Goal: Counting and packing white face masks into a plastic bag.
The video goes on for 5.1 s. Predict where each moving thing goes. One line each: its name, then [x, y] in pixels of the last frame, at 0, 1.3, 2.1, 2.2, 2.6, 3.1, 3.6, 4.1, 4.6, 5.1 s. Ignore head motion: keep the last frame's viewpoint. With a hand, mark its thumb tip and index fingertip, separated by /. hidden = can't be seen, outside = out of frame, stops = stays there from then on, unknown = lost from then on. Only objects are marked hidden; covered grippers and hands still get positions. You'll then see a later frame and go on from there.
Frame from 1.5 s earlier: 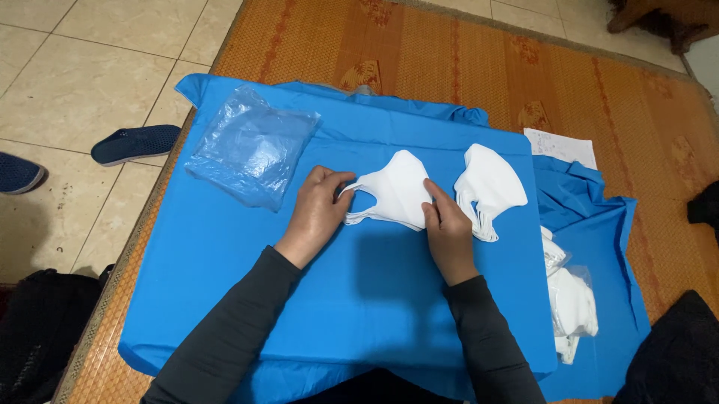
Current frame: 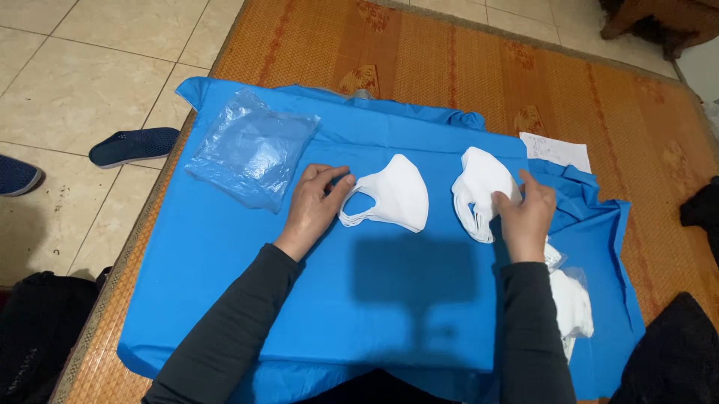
white face mask: [488, 182] [459, 172] [403, 186] [401, 188] [398, 191] [399, 193] [401, 192] [401, 192] [401, 192] hidden
white face mask: hidden hidden [490, 182] [490, 182] [490, 182] [490, 182] [490, 182] [489, 178] [489, 181] [424, 179]
left hand: [354, 179]/[348, 172] [371, 194]/[361, 154] [351, 194]/[358, 178] [351, 197]/[357, 180] [344, 196]/[354, 183] [351, 198]/[352, 177] [354, 182]/[348, 170] [354, 181]/[348, 170] [354, 179]/[348, 170] [380, 206]/[376, 160]
right hand: [497, 195]/[521, 173] [490, 189]/[495, 177] [431, 200]/[433, 178] [429, 201]/[430, 180] [426, 204]/[414, 187] [430, 206]/[420, 188] [502, 196]/[518, 171] [500, 198]/[522, 171] [520, 190]/[520, 179] [458, 200]/[467, 173]

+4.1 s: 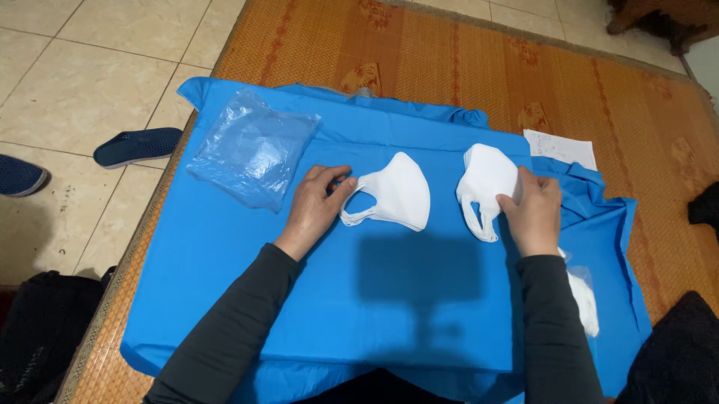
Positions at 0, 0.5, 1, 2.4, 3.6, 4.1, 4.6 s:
white face mask: [490, 177] [490, 180] [424, 179] [401, 187] stops
left hand: [354, 180]/[348, 170] [354, 178]/[348, 169] [380, 205]/[376, 159] [354, 196]/[356, 176] [357, 177]/[350, 165] stops
right hand: [501, 198]/[524, 170] [521, 189]/[522, 179] [458, 199]/[467, 173] [426, 205]/[428, 183] [509, 199]/[528, 177] [501, 200]/[523, 170] [529, 191]/[533, 184]

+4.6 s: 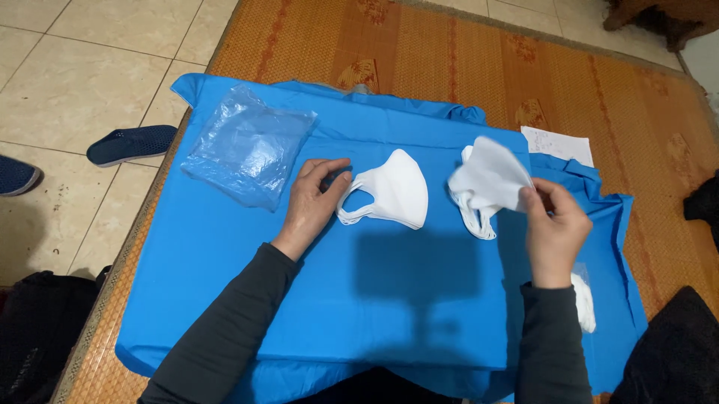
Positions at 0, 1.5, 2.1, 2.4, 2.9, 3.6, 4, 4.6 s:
white face mask: [491, 177] [403, 183] [398, 187] [397, 188] [398, 189] [398, 189] [398, 189] hidden
white face mask: hidden [488, 180] [488, 180] [488, 180] [488, 180] [488, 176] [490, 178] [419, 173]
left hand: [348, 174]/[348, 160] [350, 193]/[353, 176] [343, 195]/[352, 180] [343, 194]/[350, 180] [355, 188]/[347, 174] [349, 176]/[346, 172] [350, 175]/[345, 169] [367, 191]/[361, 150]
right hand: [525, 189]/[529, 182] [431, 200]/[438, 178] [424, 203]/[415, 186] [423, 204]/[414, 187] [490, 193]/[500, 173] [497, 197]/[521, 172] [520, 185]/[526, 184] [453, 196]/[461, 172]

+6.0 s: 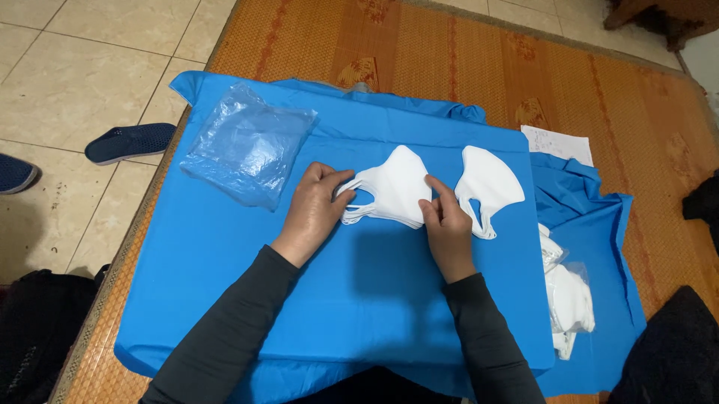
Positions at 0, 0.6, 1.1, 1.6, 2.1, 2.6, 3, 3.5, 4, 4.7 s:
white face mask: [490, 181] [490, 181] [490, 181] [488, 176] [488, 168] [413, 176] [406, 181] [401, 185] stops
left hand: [350, 194]/[351, 175] [341, 192]/[353, 177] [354, 181]/[342, 167] [350, 176]/[341, 165] [357, 181]/[351, 160] [358, 183]/[354, 150] [351, 185]/[352, 164] [349, 196]/[351, 175] [344, 194]/[354, 179] [350, 180]/[343, 168]
right hand: [425, 200]/[429, 178] [423, 202]/[413, 187] [495, 190]/[513, 166] [493, 197]/[518, 169] [518, 173]/[524, 166] [449, 191]/[455, 168] [435, 194]/[442, 171] [427, 195]/[423, 176] [425, 198]/[411, 185] [496, 195]/[510, 171]

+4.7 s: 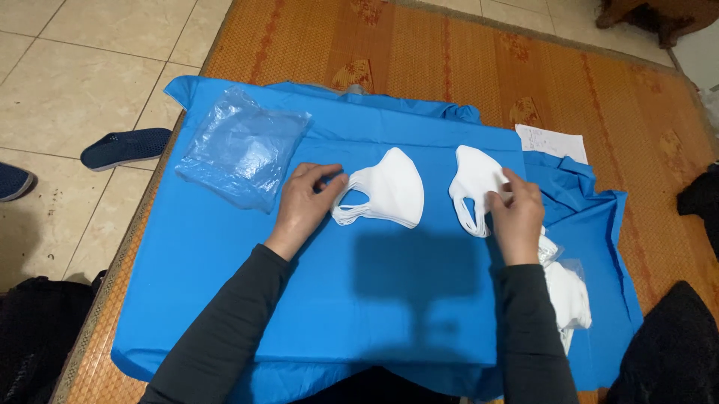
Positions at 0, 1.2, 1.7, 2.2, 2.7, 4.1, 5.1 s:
white face mask: [480, 178] [484, 176] [443, 171] [409, 176] [396, 184] stops
left hand: [345, 181]/[339, 169] [337, 169]/[337, 162] [372, 204]/[366, 156] [347, 179]/[346, 152] [344, 188]/[346, 166] [355, 187]/[343, 170] [347, 173]/[342, 167]
right hand: [491, 195]/[505, 171] [499, 193]/[514, 171] [476, 187]/[486, 167] [441, 193]/[452, 170] [420, 199]/[425, 181] [467, 190]/[476, 168] [489, 197]/[510, 167]

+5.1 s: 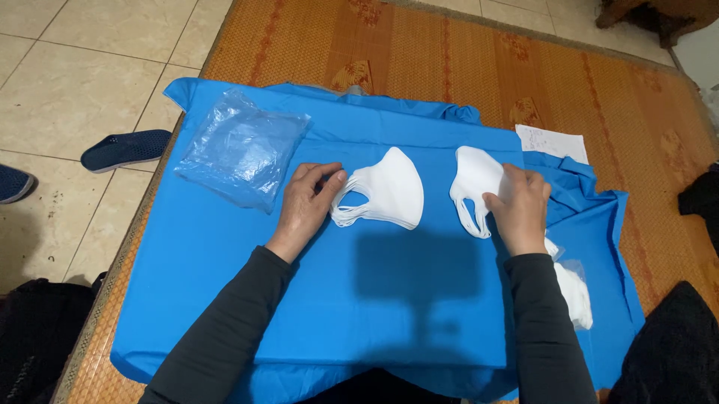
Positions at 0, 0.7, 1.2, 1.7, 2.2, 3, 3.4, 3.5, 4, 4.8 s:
white face mask: [479, 177] [425, 174] [402, 179] [394, 185] stops
left hand: [344, 173]/[340, 167] [373, 209]/[363, 155] [345, 187]/[349, 165] [343, 198]/[346, 176] [337, 197]/[350, 178] [350, 194]/[343, 173] [349, 181]/[340, 171] stops
right hand: [486, 197]/[507, 166] [461, 185]/[463, 166] [434, 188]/[440, 164] [421, 193]/[419, 174] [418, 195]/[411, 181] [481, 183]/[487, 160] [486, 193]/[515, 166] [486, 193]/[509, 169] [486, 192]/[511, 164] [487, 196]/[506, 168]

